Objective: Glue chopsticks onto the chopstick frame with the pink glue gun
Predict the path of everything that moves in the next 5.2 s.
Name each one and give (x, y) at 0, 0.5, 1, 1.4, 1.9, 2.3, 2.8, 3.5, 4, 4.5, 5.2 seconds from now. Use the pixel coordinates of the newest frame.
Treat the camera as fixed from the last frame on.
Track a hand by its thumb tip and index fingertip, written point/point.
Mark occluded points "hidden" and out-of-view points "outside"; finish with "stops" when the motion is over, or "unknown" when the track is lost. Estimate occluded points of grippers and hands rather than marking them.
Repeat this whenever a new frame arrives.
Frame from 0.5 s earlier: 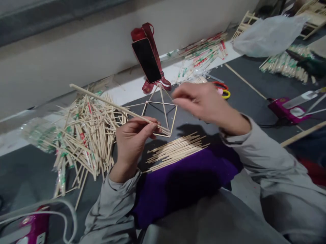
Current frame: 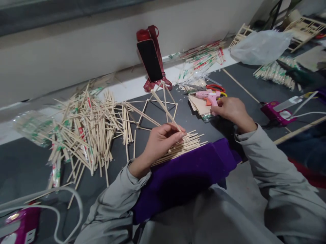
pink glue gun: (210, 97) (211, 94) (216, 75) (199, 77) (186, 84) (163, 97) (171, 108) stops
wooden chopstick: (167, 113) (200, 107) (197, 106) (157, 88) (156, 98) (142, 133) (133, 133) (131, 137) (131, 143) (135, 141) (134, 143)
folded brown cardboard piece: (199, 105) (199, 105) (199, 105) (199, 105) (199, 105) (199, 105) (199, 105) (199, 105) (199, 105) (200, 106) (205, 97)
left hand: (186, 134)/(184, 135) (209, 115)/(207, 119) (206, 114)/(203, 119) (176, 104)/(176, 106) (179, 111)/(182, 114) (179, 117)/(176, 124) (178, 129)/(183, 129) (178, 128)/(181, 126) (178, 129)/(180, 130) (181, 128)/(182, 128) (182, 128)/(183, 128)
right hand: (213, 108)/(217, 107) (214, 104)/(217, 99) (223, 91)/(222, 90) (208, 92)/(202, 95) (183, 108)/(186, 99) (174, 130)/(178, 99) (192, 85)/(185, 93) (212, 63)/(211, 65) (205, 79)/(205, 84) (194, 98)/(195, 99) (192, 117)/(191, 118)

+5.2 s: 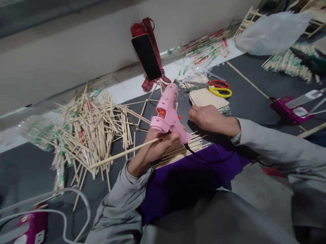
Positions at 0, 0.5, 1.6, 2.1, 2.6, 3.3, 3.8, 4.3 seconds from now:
pink glue gun: (168, 113) (171, 114) (173, 115) (173, 115) (175, 115) (177, 115) (175, 110) (199, 89)
wooden chopstick: (128, 152) (131, 152) (135, 150) (136, 150) (140, 148) (144, 145) (149, 151) (41, 94)
folded brown cardboard piece: (209, 99) (209, 99) (209, 99) (209, 99) (199, 97) (202, 97) (193, 102) (193, 102)
left hand: (181, 134)/(183, 132) (181, 135)/(181, 132) (182, 134)/(180, 139) (182, 133)/(180, 139) (183, 133)/(180, 138) (186, 133)/(184, 138) (187, 133)/(182, 136) (119, 111)/(124, 111)
right hand: (193, 117)/(192, 118) (218, 122)/(224, 122) (199, 60)/(195, 57) (212, 92)/(211, 87) (215, 110)/(203, 102) (218, 110)/(208, 98) (172, 132)/(175, 124) (201, 98)/(179, 100)

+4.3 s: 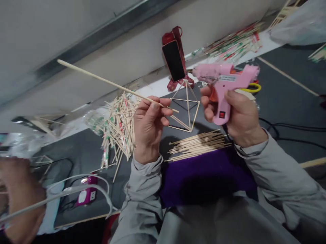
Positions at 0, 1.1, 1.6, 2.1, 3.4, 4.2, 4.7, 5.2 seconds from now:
pink glue gun: (226, 81) (211, 110) (209, 111) (210, 112) (210, 111) (211, 111) (213, 109) (210, 111)
wooden chopstick: (118, 87) (123, 96) (124, 96) (126, 95) (127, 95) (126, 94) (129, 94) (131, 94)
left hand: (158, 100)/(160, 102) (149, 98)/(146, 100) (150, 97)/(147, 100) (152, 97)/(150, 100) (153, 97)/(150, 100) (153, 99)/(152, 100) (153, 100)/(152, 98) (153, 99)/(153, 97)
right hand: (227, 88)/(205, 93) (212, 121)/(198, 125) (209, 123)/(200, 126) (208, 123)/(202, 129) (207, 124)/(204, 129) (207, 122)/(205, 129) (213, 119)/(207, 129) (209, 121)/(207, 129)

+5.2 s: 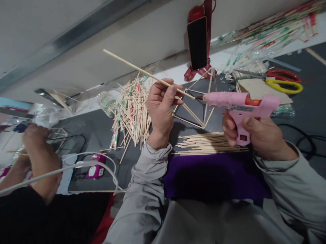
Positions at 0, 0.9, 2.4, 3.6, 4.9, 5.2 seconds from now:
pink glue gun: (242, 107) hidden hidden (257, 90) stops
wooden chopstick: (149, 75) (139, 73) (271, 0) (189, 96) (185, 99) (184, 99)
left hand: (174, 84)/(173, 82) (169, 81)/(166, 79) (219, 82)/(215, 83) (168, 99)/(166, 86) (166, 96)/(165, 89) (166, 97)/(163, 89)

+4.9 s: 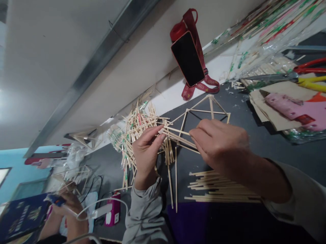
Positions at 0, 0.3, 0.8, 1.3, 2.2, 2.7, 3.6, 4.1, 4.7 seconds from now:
right hand: (198, 134)/(199, 142) (197, 135)/(197, 142) (195, 136)/(193, 141) (195, 137)/(193, 143) (195, 136)/(194, 143) (194, 136)/(194, 143) (194, 136)/(193, 142) (194, 136)/(192, 138) (215, 127)/(212, 127)

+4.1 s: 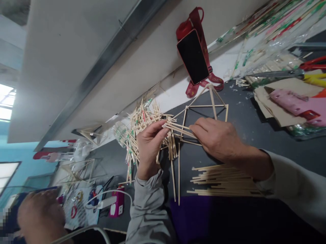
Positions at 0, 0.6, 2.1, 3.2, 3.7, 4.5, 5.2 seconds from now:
wooden chopstick: (187, 128) (192, 132) (192, 131) (194, 134) (194, 134) (194, 134) (192, 132)
right hand: (197, 131)/(195, 133) (218, 120)/(215, 121) (226, 144)/(224, 147) (223, 145)/(223, 149) (225, 145)/(225, 150) (223, 145)/(222, 149) (223, 144)/(222, 147)

